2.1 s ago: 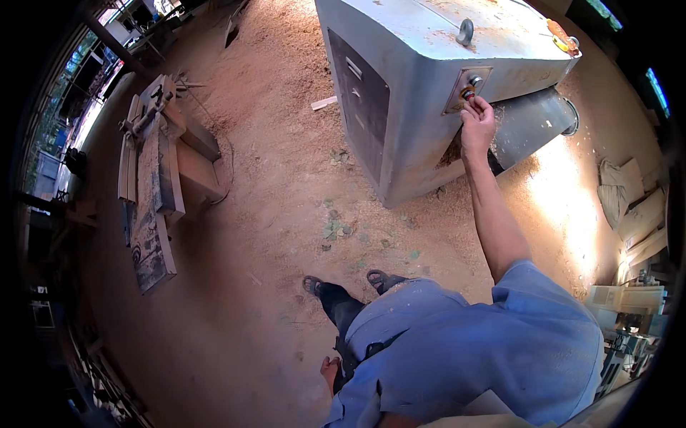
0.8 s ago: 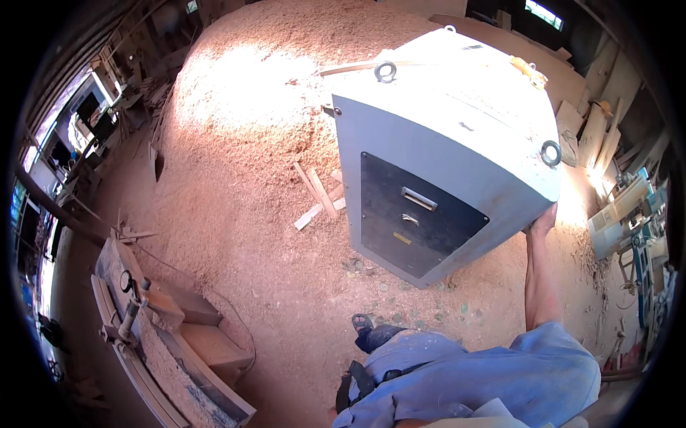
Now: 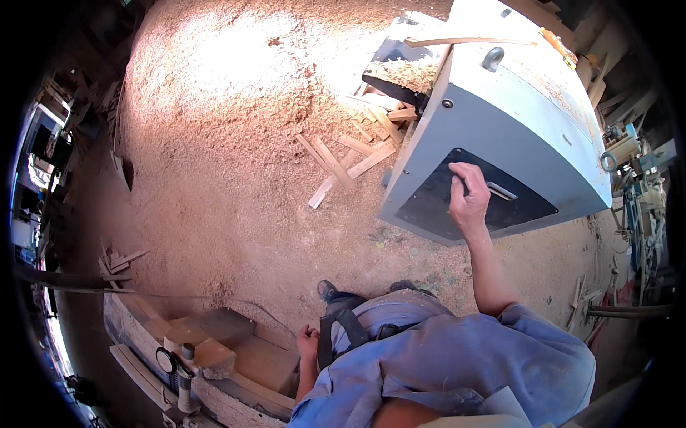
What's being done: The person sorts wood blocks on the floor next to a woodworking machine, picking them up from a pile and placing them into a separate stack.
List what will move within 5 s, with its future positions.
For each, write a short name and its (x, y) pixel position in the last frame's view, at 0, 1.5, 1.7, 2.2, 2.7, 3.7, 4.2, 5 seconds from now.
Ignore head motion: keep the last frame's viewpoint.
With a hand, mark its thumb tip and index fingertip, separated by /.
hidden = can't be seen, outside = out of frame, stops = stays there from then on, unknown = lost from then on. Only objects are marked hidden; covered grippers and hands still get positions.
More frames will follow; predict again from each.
pair of pale wood blocks: hidden (448, 53) (451, 61) (447, 74) (427, 103) (407, 118) stops
left hand: (313, 334)/(309, 327) (417, 21)/(419, 10) (423, 26)/(429, 20) (415, 34)/(426, 31) (375, 59)/(389, 55) (283, 209)/(294, 203) (220, 186)/(220, 190) (236, 190)/(241, 200)
right hand: (460, 176)/(455, 167) (495, 119)/(501, 115) (496, 119)/(501, 118) (497, 123)/(507, 123) (486, 98)/(491, 92) (317, 253)/(317, 252) (299, 253)/(305, 258) (302, 196)/(304, 197)

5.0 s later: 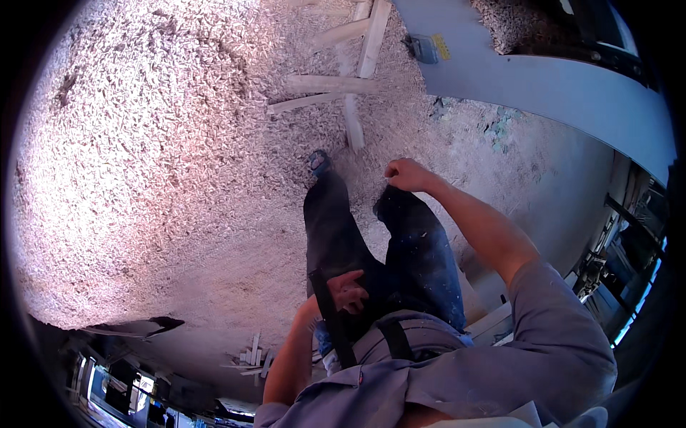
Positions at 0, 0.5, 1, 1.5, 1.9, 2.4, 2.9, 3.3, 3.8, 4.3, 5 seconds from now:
pale wood block: (332, 83) (326, 82) (352, 84) (375, 86) (384, 108) (536, 101) stops
pale wood block: (304, 103) (304, 100) (302, 99) (323, 91) (362, 126) (470, 94) (539, 83) (539, 83) (539, 83) (539, 83) hidden
long pale wood block: (352, 116) (352, 116) (352, 116) (352, 116) (352, 116) (345, 98) (372, 108) (406, 136) (462, 182) (535, 147) (545, 99)
pale wood block: (343, 33) (343, 33) (343, 33) (343, 33) (343, 33) (343, 33) (343, 33) (344, 47) (345, 56) (320, 66) (420, 131)
left hand: (359, 291)/(362, 277) (303, 122)/(305, 105) (285, 109)/(286, 102) (328, 106)/(320, 99) (365, 131)/(360, 129) (355, 92)/(343, 89) (377, 109)/(373, 112) (332, 77)/(325, 52) (343, 94)/(331, 68) (296, 96)/(294, 75) (398, 145)/(409, 126)
right hand: (392, 181)/(388, 175) (353, 92)/(344, 73) (375, 92)/(358, 83) (394, 100)/(379, 96) (382, 130)/(369, 126) (518, 133)/(515, 129) (383, 125)/(379, 116) (426, 159)/(419, 153) (482, 206)/(475, 198) (543, 172)/(537, 162) (436, 142)/(430, 118)

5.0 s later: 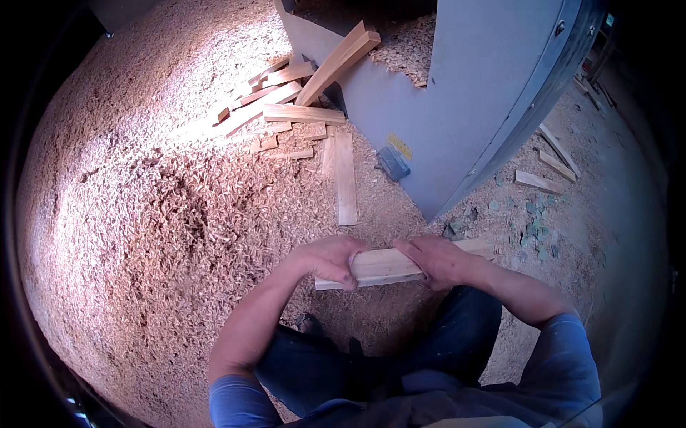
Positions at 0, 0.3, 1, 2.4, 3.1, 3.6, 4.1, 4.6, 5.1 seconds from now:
pair of pale wood blocks: (337, 62) (337, 62) (337, 62) (336, 60) (372, 207) (459, 288) (533, 151) hidden hidden
pale wood block: (394, 264) (511, 203) hidden hidden hidden (532, 176) stops
pale wood block: (345, 179) (345, 179) (338, 181) hidden hidden (515, 130) (515, 130) hidden hidden
pale wood block: (303, 113) (303, 113) (303, 113) (303, 113) (303, 113) (303, 113) (303, 113) (301, 117) (311, 137)
left hand: (351, 288)/(370, 260) (336, 239)/(327, 207) (341, 202)/(334, 197) (359, 64)/(338, 34) (388, 249)/(410, 233) (355, 207)/(369, 184) (329, 177)/(331, 157) (283, 132)/(279, 110) (299, 162)/(291, 142)
right hand: (424, 273)/(399, 241) (544, 198)/(534, 174) (485, 143)/(532, 125) (490, 110)/(541, 96) (421, 233)/(438, 216) (505, 344)/(482, 334) (540, 186)/(550, 183) (499, 110)/(527, 97) (505, 123)/(571, 124)

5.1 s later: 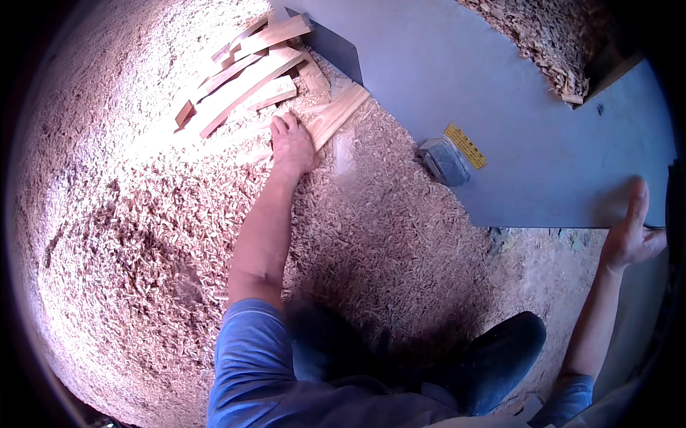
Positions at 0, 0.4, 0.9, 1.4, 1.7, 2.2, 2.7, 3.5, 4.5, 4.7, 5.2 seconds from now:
pale wood block: (327, 123) (379, 245) (496, 291) hidden hidden hidden hidden hidden hidden hidden hidden
pair of pale wood blocks: hidden (249, 158) (249, 158) (244, 150) (244, 142) (366, 251) (535, 353) (633, 208) hidden hidden hidden
pair of pale wood blocks: hidden hidden hidden hidden hidden (313, 123) (313, 123) (313, 123) (301, 132) (298, 129) (275, 163)
left hand: (311, 157)/(296, 129) (338, 259)/(341, 232) (414, 267)/(428, 229) (261, 160)/(251, 118) (250, 145)/(251, 114) (353, 261)/(389, 245) (498, 382)/(520, 381) (422, 244)/(438, 218) (289, 166)/(292, 130) (288, 157)/(296, 119) (294, 182)/(296, 138)

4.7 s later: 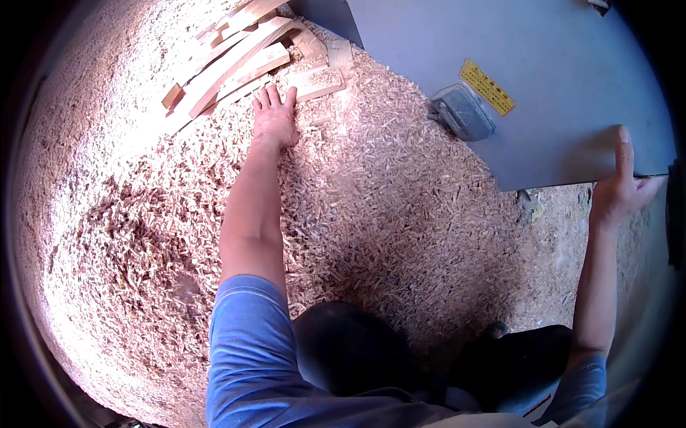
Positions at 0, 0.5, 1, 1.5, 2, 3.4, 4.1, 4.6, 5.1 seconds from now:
pair of pale wood blocks: (298, 96) (276, 133) (309, 174) (600, 215) (599, 223) hidden hidden hidden hidden
pale wood block: (347, 95) (347, 95) (347, 95) (347, 95) (347, 95) (410, 204) (640, 182) hidden hidden
pair of long pale wood blocks: (236, 62) (236, 62) (236, 62) (236, 62) (236, 62) (236, 62) (236, 62) (249, 51) (241, 55)
left hand: (290, 126)/(295, 85) (297, 151)/(297, 106) (327, 186)/(334, 159) (613, 290)/(615, 211) (479, 207)/(469, 167) (382, 265)/(372, 245) (333, 165)/(314, 121) (224, 105)/(210, 79) (238, 86)/(231, 87)
right hand: (622, 131)/(642, 130) (615, 130)/(645, 131) (591, 136)/(642, 136) (542, 297)/(567, 223) (620, 228)/(615, 224) (569, 199)/(625, 186) (650, 200)/(660, 183) (624, 135)/(652, 134) (620, 144)/(662, 165)

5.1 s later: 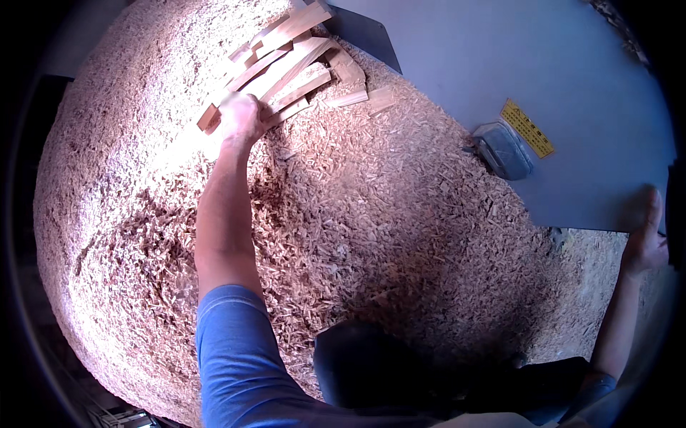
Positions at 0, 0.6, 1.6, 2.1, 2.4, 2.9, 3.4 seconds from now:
pair of long pale wood blocks: (273, 80) (444, 248) hidden hidden hidden hidden hidden
pale wood block: (208, 117) (208, 117) (208, 117) (210, 106) (207, 95) (278, 184) (549, 346)
left hand: (272, 111)/(265, 112) (387, 243)/(392, 218) (473, 231)/(488, 191) (220, 124)/(213, 114) (223, 117)/(215, 115) (285, 206)/(288, 192) (550, 338)/(548, 337)

